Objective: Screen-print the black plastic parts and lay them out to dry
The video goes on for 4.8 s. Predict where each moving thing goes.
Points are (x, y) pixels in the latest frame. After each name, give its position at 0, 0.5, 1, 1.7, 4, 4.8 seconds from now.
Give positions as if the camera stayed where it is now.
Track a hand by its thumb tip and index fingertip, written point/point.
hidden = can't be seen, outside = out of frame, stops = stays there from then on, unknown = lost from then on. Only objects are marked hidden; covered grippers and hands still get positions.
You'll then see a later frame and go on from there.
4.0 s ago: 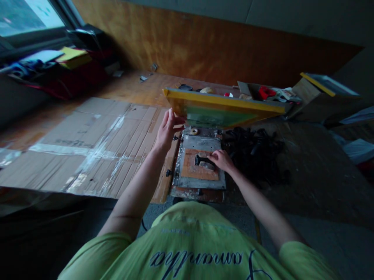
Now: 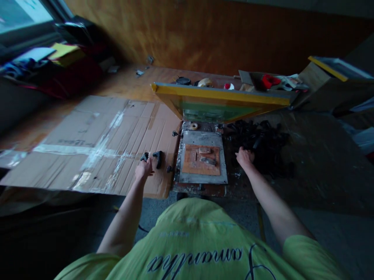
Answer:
yellow-edged printing screen frame: (213, 106) (213, 106) (206, 151) (202, 155) (214, 105) (202, 154)
small ink squeegee: hidden hidden (207, 125) (205, 156) hidden (204, 136)
black plastic part: hidden (203, 156) hidden hidden hidden (144, 161)
right hand: (238, 153)/(240, 151) (207, 154)/(202, 153) (228, 138)/(225, 137) (204, 160)/(204, 160) (222, 153)/(217, 148) (222, 139)/(223, 132)

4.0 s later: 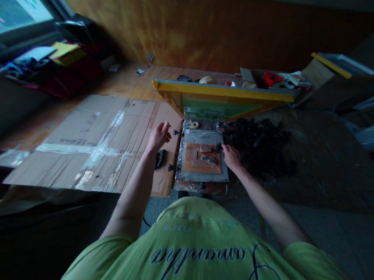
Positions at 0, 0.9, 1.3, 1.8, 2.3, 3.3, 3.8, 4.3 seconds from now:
yellow-edged printing screen frame: (215, 102) (203, 152) (203, 152) (204, 153) (213, 123) (219, 102) (219, 102) (207, 150)
small ink squeegee: hidden (206, 134) (203, 156) (203, 155) (207, 109) stops
black plastic part: (219, 148) hidden hidden hidden (205, 154) (166, 160) (139, 164) (139, 164)
left hand: (166, 114)/(172, 119) (182, 158)/(178, 152) (181, 159)/(179, 154) (181, 159)/(178, 152) (165, 117)/(177, 117) unknown
right hand: (223, 151)/(219, 146) (223, 137)/(224, 130) (207, 157)/(204, 158) (204, 156)/(202, 153) (225, 133)/(226, 136) unknown

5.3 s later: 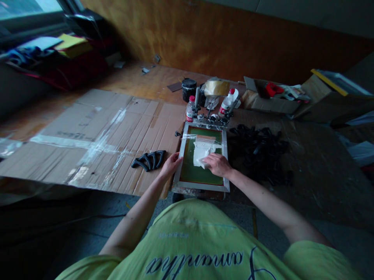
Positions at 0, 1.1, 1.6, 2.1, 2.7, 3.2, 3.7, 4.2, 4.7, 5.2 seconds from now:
yellow-edged printing screen frame: (203, 157) (227, 110) stops
small ink squeegee: (205, 162) hidden hidden hidden hidden hidden hidden (209, 103) stops
black plastic part: (162, 157) (162, 157) (162, 157) (162, 157) (162, 157) (161, 158) (159, 155) (143, 134) (147, 105) (155, 101)
black plastic part: (156, 159) (156, 159) (156, 159) (156, 159) (156, 159) (154, 160) (152, 156) (137, 134) (143, 104) (150, 99)
black plastic part: (150, 160) (150, 160) (150, 160) (150, 160) (150, 160) (147, 162) (144, 158) (129, 132) (136, 102) (145, 96)
black plastic part: (140, 163) (140, 163) (140, 163) (140, 163) (140, 163) (139, 164) (137, 163) (123, 134) (131, 103) (140, 97)
black plastic part: hidden (185, 162) (155, 167) (132, 170) (130, 173) (131, 173) (130, 172) (116, 139) (125, 105) (133, 98)
black plastic part: hidden hidden hidden (217, 154) (202, 156) (201, 157) (200, 157) (202, 158) (204, 161) (205, 161)
left hand: (184, 158)/(182, 154) (189, 162)/(193, 167) unknown
right hand: (206, 162)/(204, 161) (202, 164)/(202, 166) (237, 164)/(228, 163) (223, 157)/(216, 149) (208, 158)/(202, 154) (207, 159)/(201, 155) (208, 158)/(201, 155) (209, 159)/(203, 156) (208, 162)/(206, 158) (208, 163)/(206, 159)

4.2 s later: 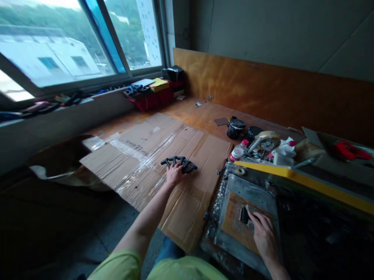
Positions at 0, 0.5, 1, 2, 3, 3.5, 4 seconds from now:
yellow-edged printing screen frame: (304, 189) (304, 189) (304, 189) (304, 189) (262, 209) (249, 215) (254, 219)
small ink squeegee: (283, 159) (283, 159) (283, 159) hidden (263, 198) (264, 232) (258, 199)
black plastic part: (192, 166) (200, 140) (205, 135) hidden (217, 143) stops
black plastic part: (186, 164) (196, 137) (201, 132) hidden (212, 141) stops
black plastic part: (181, 161) (191, 134) (197, 128) hidden (207, 139) stops
black plastic part: (174, 160) (187, 133) (192, 128) hidden (204, 139) stops
black plastic part: (167, 163) (180, 131) (187, 126) (193, 133) stops
black plastic part: (245, 215) (237, 202) (239, 200) (256, 220) hidden hidden hidden
left hand: (188, 173)/(185, 168) (196, 143)/(194, 140) (201, 137)/(199, 132) (218, 168)/(215, 161) unknown
right hand: (256, 222)/(247, 212) (255, 225)/(250, 217) (254, 227)/(250, 219) (250, 219)/(243, 209) (262, 202)/(266, 190) (261, 231)/(255, 229) (258, 206)/(257, 193)

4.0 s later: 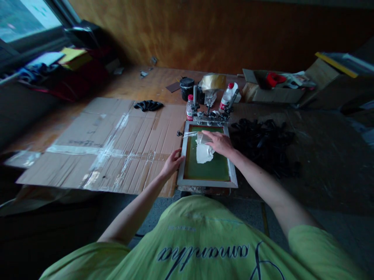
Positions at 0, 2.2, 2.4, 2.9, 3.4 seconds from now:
small ink squeegee: (205, 138) (210, 128) (209, 137) (211, 155) (207, 134)
left hand: (186, 156)/(183, 150) (180, 150)/(184, 151) (186, 161)/(184, 153) (185, 162)/(180, 151) (184, 156)/(184, 152)
right hand: (207, 144)/(204, 135) (232, 139)/(228, 135) (213, 139)/(214, 131) (211, 158)/(210, 159) (209, 136)/(207, 126)

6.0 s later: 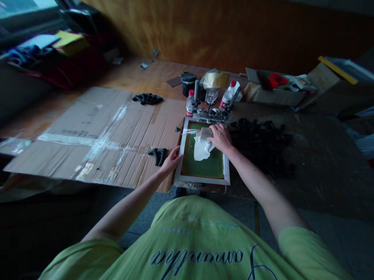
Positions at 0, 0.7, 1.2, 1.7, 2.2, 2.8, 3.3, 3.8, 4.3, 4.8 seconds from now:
yellow-edged printing screen frame: (203, 151) (204, 151) (211, 140) (220, 100) (220, 100) (220, 100) (209, 148) (206, 150) (204, 151) (210, 143)
small ink squeegee: (206, 134) (204, 160) (212, 118) (212, 118) (212, 118) (212, 118) (212, 118) (204, 149) (204, 157) (212, 118)
black plastic part: hidden hidden hidden (205, 147) (143, 150) (149, 154) stops
left hand: (184, 155)/(180, 148) (184, 155)/(181, 150) (172, 125)/(181, 131) (199, 147)/(199, 155) (151, 150)/(152, 157) (162, 121)/(168, 131) (178, 134)/(183, 137) unknown
right hand: (208, 138)/(207, 130) (207, 160)/(203, 160) (237, 120)/(236, 120) (208, 152)/(209, 152) (254, 143)/(250, 139) (214, 153)/(208, 149) unknown

